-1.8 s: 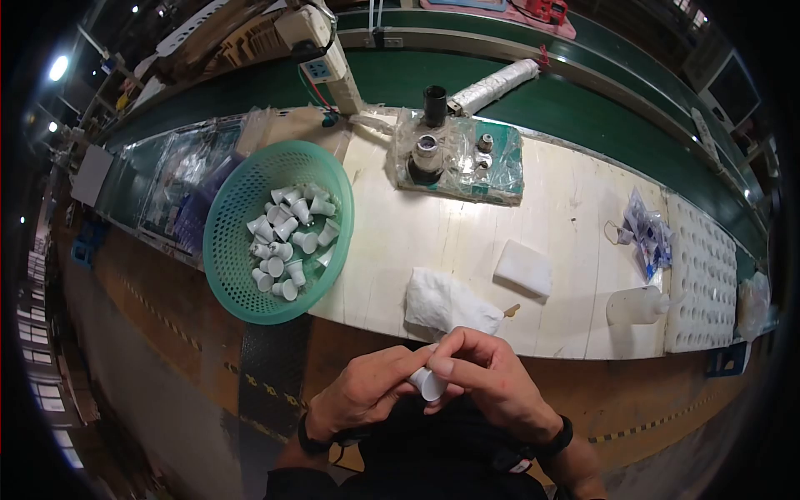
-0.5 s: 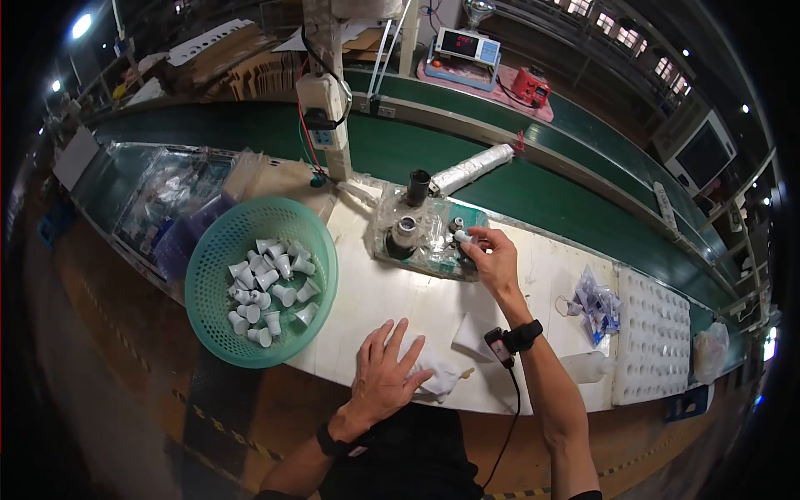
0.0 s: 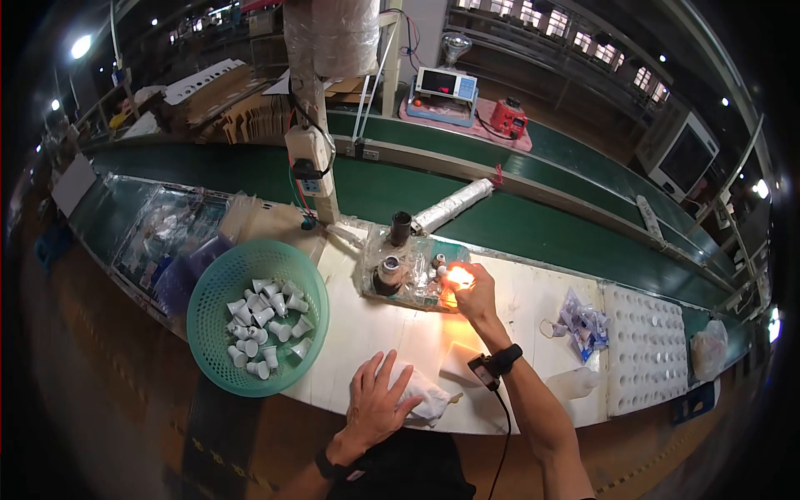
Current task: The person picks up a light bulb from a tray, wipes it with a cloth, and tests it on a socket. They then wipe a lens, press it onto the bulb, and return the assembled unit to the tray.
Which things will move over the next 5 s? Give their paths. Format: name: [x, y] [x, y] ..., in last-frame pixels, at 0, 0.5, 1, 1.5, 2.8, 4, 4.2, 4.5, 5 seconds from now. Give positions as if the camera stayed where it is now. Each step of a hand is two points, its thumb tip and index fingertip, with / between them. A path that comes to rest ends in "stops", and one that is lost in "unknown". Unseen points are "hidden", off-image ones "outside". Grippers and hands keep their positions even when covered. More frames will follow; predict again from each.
white light bulb: [458, 276] [307, 294] hidden hidden hidden hidden hidden hidden hidden
white light bulb: hidden hidden hidden hidden hidden [411, 403] [398, 417] [398, 431] [402, 433]
white light bulb: hidden hidden hidden hidden hidden [374, 409] [359, 415] [364, 432] [373, 428]
left hand: [420, 400]/[409, 370] [414, 391]/[412, 360] [418, 397]/[410, 371] [420, 396]/[414, 371] [424, 394]/[412, 368] [401, 410]/[403, 390] [381, 415]/[389, 405] [370, 427]/[401, 425] [377, 421]/[411, 421]
right hand: [445, 278]/[449, 267] [307, 302]/[306, 283] [572, 446]/[569, 437] [655, 371]/[661, 368] [664, 331]/[672, 326] [410, 418]/[409, 354] [402, 439]/[393, 378] [417, 428]/[394, 412] [428, 429]/[403, 414]

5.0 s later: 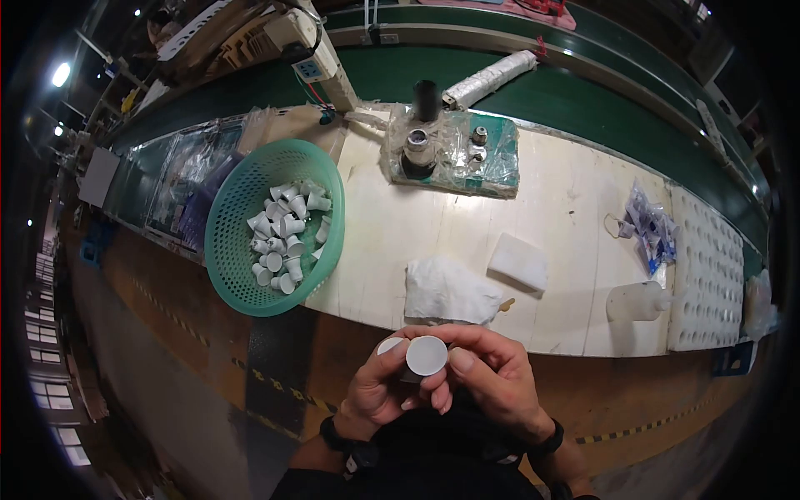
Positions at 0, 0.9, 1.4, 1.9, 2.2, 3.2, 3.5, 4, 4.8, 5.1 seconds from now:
white light bulb: [425, 357] [412, 352] [420, 352] [421, 348] [421, 352] [436, 352] [425, 342] [414, 341] [397, 339] [408, 334]
white light bulb: [390, 349] [366, 379] [369, 376] [376, 369] [376, 364] [394, 359] [383, 350] [371, 348] [353, 345] [362, 348]
white cloth: [450, 294] [450, 294] [450, 294] [450, 294] [450, 294] [450, 294] [450, 294] [422, 357] [447, 327] [467, 284]
white rectangular sponge: [519, 261] [519, 261] [519, 261] [519, 261] [519, 261] [498, 286] [528, 256] stops
left hand: [394, 340]/[442, 339] [410, 369]/[393, 338] [412, 370]/[402, 339] [417, 362]/[409, 332] [411, 364]/[420, 333] [431, 362]/[427, 334] [417, 354]/[415, 318] [430, 361]/[432, 320] [386, 345]/[391, 303] [394, 345]/[385, 295]
right hand: [456, 355]/[426, 331] [430, 374]/[418, 323] [436, 370]/[419, 328] [434, 367]/[425, 325] [496, 298]/[503, 257] [496, 317]/[483, 287] [478, 294]/[471, 259] [433, 354]/[416, 329] [470, 333]/[452, 314] [417, 361]/[415, 320]

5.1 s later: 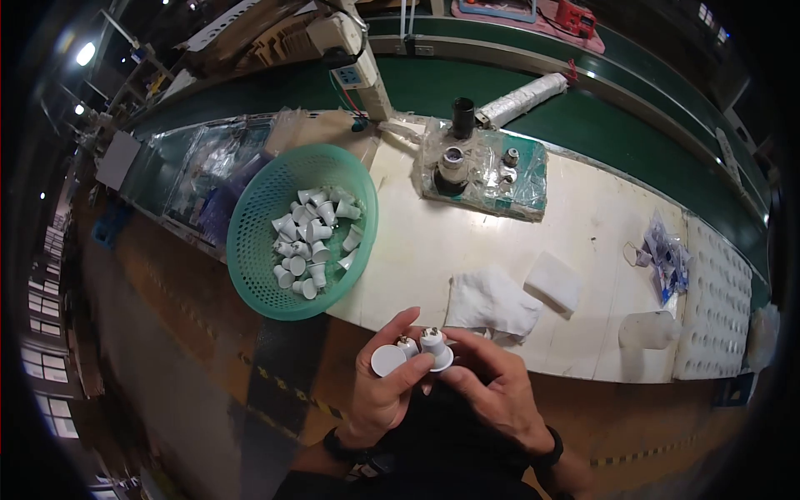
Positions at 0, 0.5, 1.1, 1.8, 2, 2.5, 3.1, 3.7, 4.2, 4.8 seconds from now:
white light bulb: [435, 350] [450, 360] [448, 359] [459, 374] [451, 367] [443, 370] [442, 362] [526, 170] [536, 175] [333, 220]
white light bulb: [389, 361] [401, 373] [402, 358] [413, 365] [409, 358] [401, 360] [391, 356] [466, 328] [437, 320] [443, 343]
left hand: [422, 360]/[415, 310] [438, 367]/[440, 344] [413, 352]/[440, 343] [430, 366]/[459, 357] [422, 356]/[458, 353] [415, 357]/[445, 355] [416, 359]/[434, 347] [501, 336]/[477, 323] [449, 325]/[450, 329] [464, 361]/[451, 346]
right hand: [441, 377]/[443, 336] [452, 373]/[471, 341] [455, 381]/[461, 337] [477, 337]/[464, 359] [479, 337]/[455, 352] [459, 347]/[450, 351] [461, 351]/[450, 350] [523, 172]/[527, 159] [522, 173]/[529, 164] [335, 231]/[335, 197]

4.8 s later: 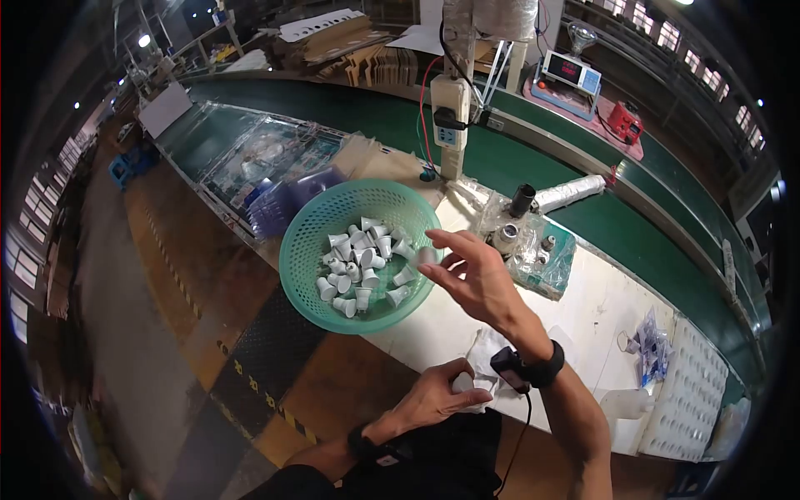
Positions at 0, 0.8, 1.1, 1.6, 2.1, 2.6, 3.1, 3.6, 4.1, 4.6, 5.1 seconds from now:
white light bulb: [478, 379] [486, 408] [486, 401] [490, 402] [478, 391] [480, 389] [489, 391] [498, 395] [494, 396] [483, 381] hidden
white light bulb: hidden hidden hidden hidden [444, 402] [438, 403] [460, 391] [473, 389] [468, 390] [454, 383] hidden
white cloth: [485, 360] [485, 360] [485, 360] [485, 360] [485, 360] [485, 360] [485, 360] [485, 360] [485, 360] [490, 362] [483, 392]
white rectangular sponge: [561, 341] [561, 341] [561, 341] [561, 341] [561, 341] [561, 341] [561, 341] [555, 367] [531, 381] [555, 360] [555, 360]
left hand: [491, 396]/[476, 384] [458, 389]/[475, 387] [468, 377]/[486, 390] [472, 377]/[483, 396] [481, 402]/[475, 379] [469, 400]/[472, 373] [482, 399]/[489, 378] [492, 399]/[496, 379] [486, 395]/[491, 382] [473, 390]/[479, 368] [466, 410]/[481, 390]
right hand: [425, 269]/[430, 240] [479, 429]/[496, 396] [488, 412]/[494, 386] [490, 399]/[487, 389] [504, 389]/[476, 378] [498, 395]/[477, 373] [501, 406]/[498, 375] [549, 394]/[560, 364] [527, 400]/[534, 373] [498, 375]/[500, 349] [476, 384]/[477, 372]

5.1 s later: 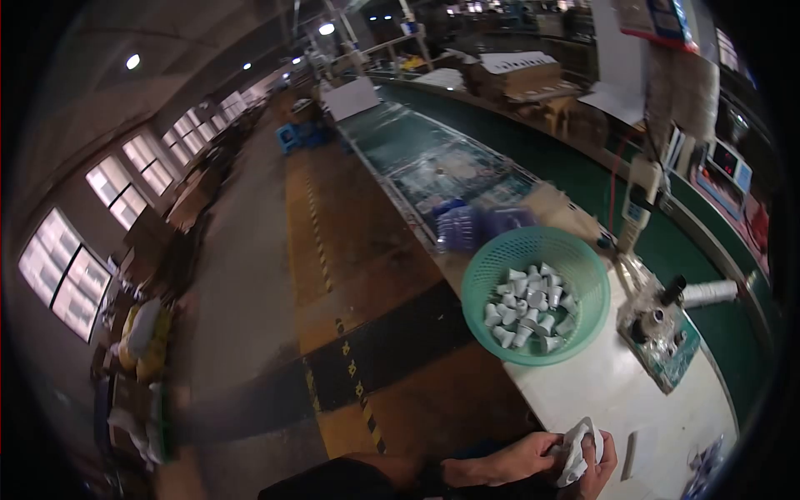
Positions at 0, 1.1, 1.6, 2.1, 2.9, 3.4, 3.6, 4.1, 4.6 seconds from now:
white light bulb: hidden [600, 421] [657, 397] [687, 358] [637, 328] hidden hidden hidden hidden
white light bulb: hidden [577, 418] [591, 417] [599, 418] [587, 424] [577, 429] [581, 446] [596, 450] [593, 452]
white cloth: [579, 452] [612, 421] stops
left hand: [561, 462]/[580, 449] [594, 422]/[602, 405] [618, 418]/[624, 402] [604, 427]/[607, 413] [574, 436]/[583, 423] [559, 415]/[573, 411] [566, 429]/[580, 426] [587, 459]/[595, 438] [577, 460]/[598, 416]
right hand: [584, 440]/[586, 432] [599, 441]/[625, 414] [652, 411]/[663, 394] [680, 353]/[685, 351] [628, 341]/[643, 317] [569, 443]/[588, 414] [572, 460]/[593, 429] [604, 452]/[599, 434] [610, 455]/[592, 437]

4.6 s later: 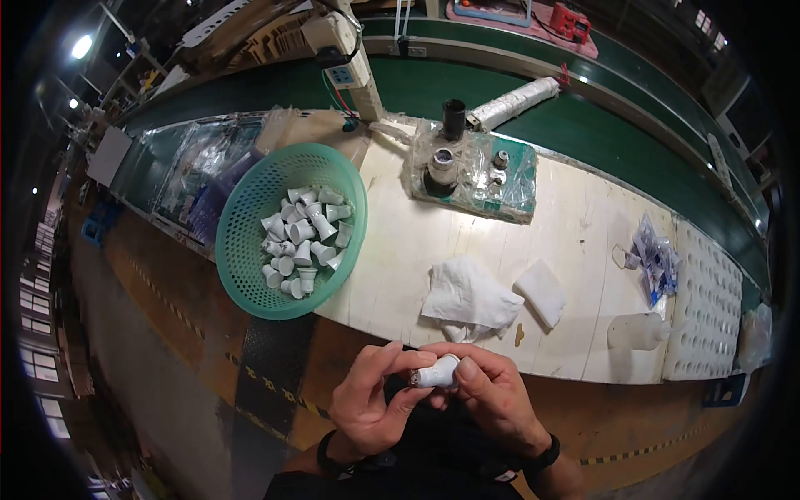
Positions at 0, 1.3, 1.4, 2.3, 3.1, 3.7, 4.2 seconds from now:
white light bulb: [436, 372] [436, 351] [435, 352] [425, 355] [408, 357] [396, 359] [425, 346]
white cloth: [470, 297] [470, 297] [470, 297] [470, 297] [436, 344] [450, 334] [449, 303]
white rectangular sponge: [540, 294] [519, 314] [464, 351] [515, 279] [529, 272] stops
left hand: [426, 390]/[395, 338] [422, 360]/[436, 331] [428, 360]/[439, 333] [400, 355]/[426, 340] [432, 375]/[424, 337] [376, 359]/[403, 332] [417, 354]/[427, 325]
right hand: [463, 365]/[428, 349] [511, 345]/[517, 306] [464, 379]/[460, 347] [511, 302]/[513, 271] [434, 333]/[428, 320] [480, 343]/[460, 321] [436, 361]/[432, 324]

